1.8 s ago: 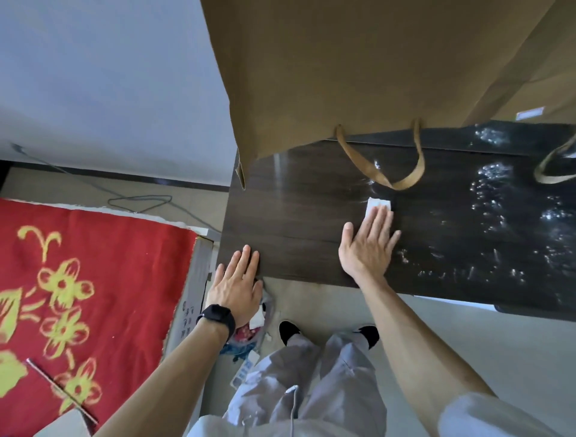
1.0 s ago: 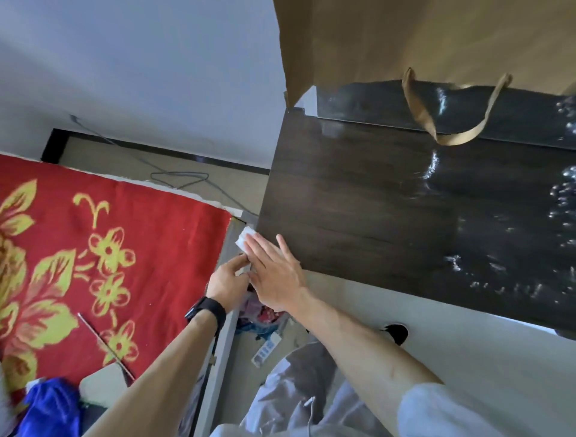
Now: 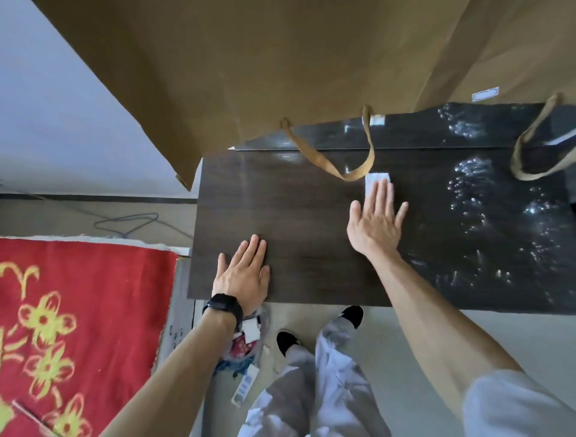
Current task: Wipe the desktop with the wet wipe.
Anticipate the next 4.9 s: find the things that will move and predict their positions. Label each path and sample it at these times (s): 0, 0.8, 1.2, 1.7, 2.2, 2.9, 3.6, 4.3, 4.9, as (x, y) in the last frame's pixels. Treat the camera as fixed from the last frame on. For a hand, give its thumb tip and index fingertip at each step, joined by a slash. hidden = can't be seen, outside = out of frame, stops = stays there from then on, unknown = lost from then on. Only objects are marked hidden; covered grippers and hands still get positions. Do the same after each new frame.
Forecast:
white folded wet wipe: (376, 181) (390, 172) (391, 162) (291, 250) (192, 270) (283, 268) (405, 244) (463, 190) (456, 174)
left hand: (265, 263)/(261, 238) (284, 251)/(278, 224) (263, 261)/(260, 234) (222, 299)/(223, 269) (174, 307)/(181, 271) (225, 289)/(232, 260) (278, 292)/(281, 266) (341, 258)/(331, 240) (370, 252)/(359, 231)
right hand: (359, 203)/(379, 185) (364, 193)/(390, 179) (378, 184)/(396, 166) (291, 282)/(296, 251) (200, 307)/(192, 276) (282, 302)/(288, 271) (388, 269)/(409, 247) (436, 210)/(462, 195) (434, 197)/(458, 180)

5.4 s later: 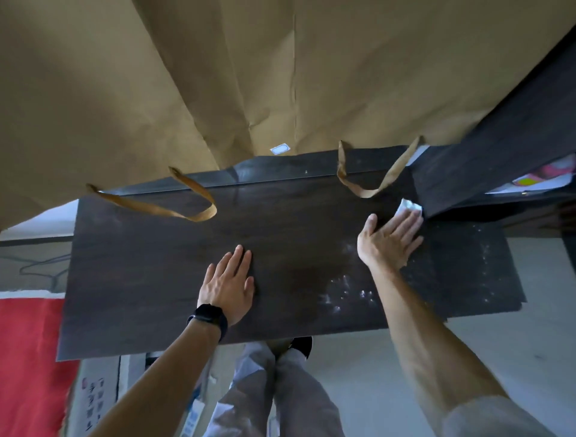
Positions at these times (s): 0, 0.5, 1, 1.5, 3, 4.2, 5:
white folded wet wipe: (409, 208) (359, 223) (284, 267) (258, 279) (264, 216) (292, 280) (388, 294)
left hand: (251, 274)/(246, 247) (237, 277)/(241, 254) (214, 302)/(221, 275) (216, 301)/(223, 273) (115, 330)/(106, 304) (239, 320)/(248, 292) (329, 301)/(325, 270)
right hand: (377, 218)/(411, 215) (337, 243)/(363, 226) (271, 297)/(290, 271) (245, 313)/(263, 282) (249, 240)/(273, 219) (280, 311)/(300, 283) (376, 327)/(393, 297)

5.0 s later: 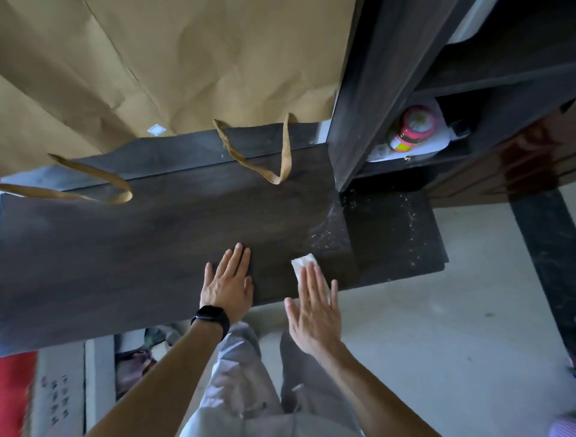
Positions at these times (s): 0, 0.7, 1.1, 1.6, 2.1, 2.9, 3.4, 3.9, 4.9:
white folded wet wipe: (303, 264) (343, 205) (343, 258) (352, 244) (347, 239) (318, 145) (324, 215) (321, 185) (233, 172)
left hand: (248, 275)/(245, 247) (245, 271)/(244, 246) (241, 273)/(243, 249) (222, 272)/(227, 250) (224, 270)/(230, 245) (232, 268)/(233, 243) (234, 270)/(232, 246) (235, 267)/(233, 241) (128, 307)/(123, 284)
right hand: (291, 295)/(309, 267) (320, 222)/(347, 213) (313, 279)/(346, 265) (326, 260)/(359, 250) (320, 255)/(354, 244) (294, 165)/(323, 151) (298, 235)/(328, 218) (300, 209)/(325, 191) (217, 199)/(238, 178)

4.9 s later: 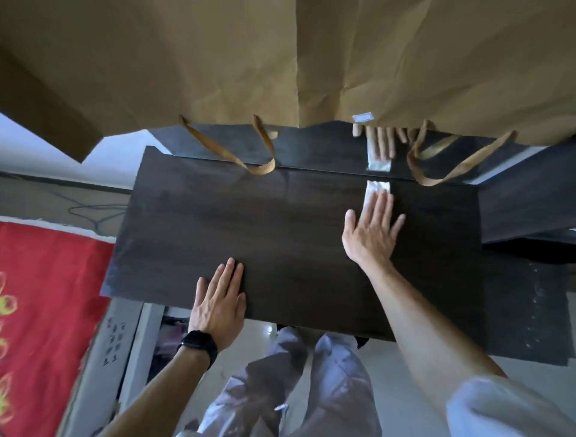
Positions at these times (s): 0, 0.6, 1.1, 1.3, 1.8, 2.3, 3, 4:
white folded wet wipe: (377, 189) (474, 289) (471, 299) (487, 315) (475, 313) (450, 282) (472, 327) (457, 264)
left hand: (241, 293)/(237, 267) (294, 316)/(302, 287) (368, 333)/(373, 303) (427, 335)/(421, 302) (488, 316)/(479, 282) (481, 317)/(477, 282) stops
right hand: (352, 213)/(376, 196) (446, 303)/(473, 295) (463, 328)/(477, 307) (482, 335)/(479, 317) (485, 340)/(464, 314) (446, 319)/(455, 289) (464, 354)/(475, 331) (455, 292)/(456, 267)

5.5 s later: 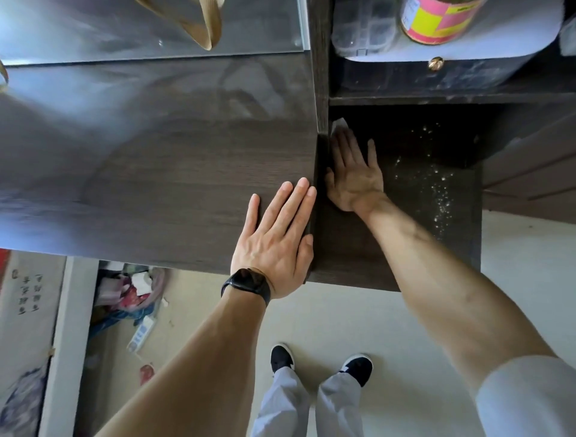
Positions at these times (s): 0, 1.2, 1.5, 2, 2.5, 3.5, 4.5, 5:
white folded wet wipe: (339, 126) (346, 195) (402, 167) (423, 270) (466, 260) (465, 274) (466, 222) (396, 205)
right hand: (329, 168)/(338, 134) (334, 231)/(345, 201) (371, 192)/(397, 171) (376, 276)/(418, 278) (422, 272)/(459, 268) (427, 293)/(462, 281) (437, 257)/(465, 232) (388, 242)/(401, 210)

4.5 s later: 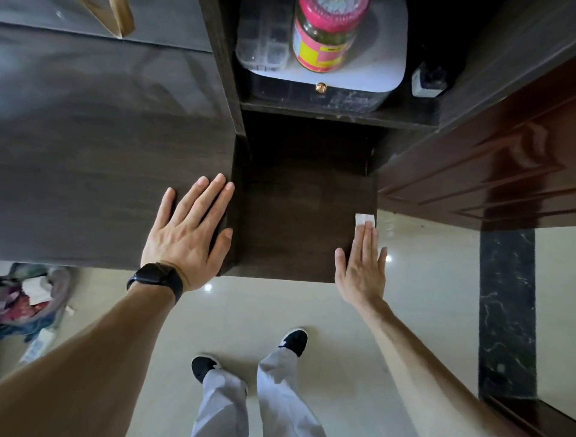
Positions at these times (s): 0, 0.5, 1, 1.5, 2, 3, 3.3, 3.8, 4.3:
white folded wet wipe: (364, 221) (311, 205) (253, 212) (260, 154) (294, 167) (350, 237) (265, 228) (323, 171) (336, 239)
right hand: (342, 250)/(365, 229) (303, 238)/(315, 210) (259, 250)/(260, 219) (250, 189)/(260, 161) (272, 194)/(291, 172) (327, 262)/(349, 242) (249, 265)/(268, 239) (294, 191)/(321, 178) (311, 261)/(334, 247)

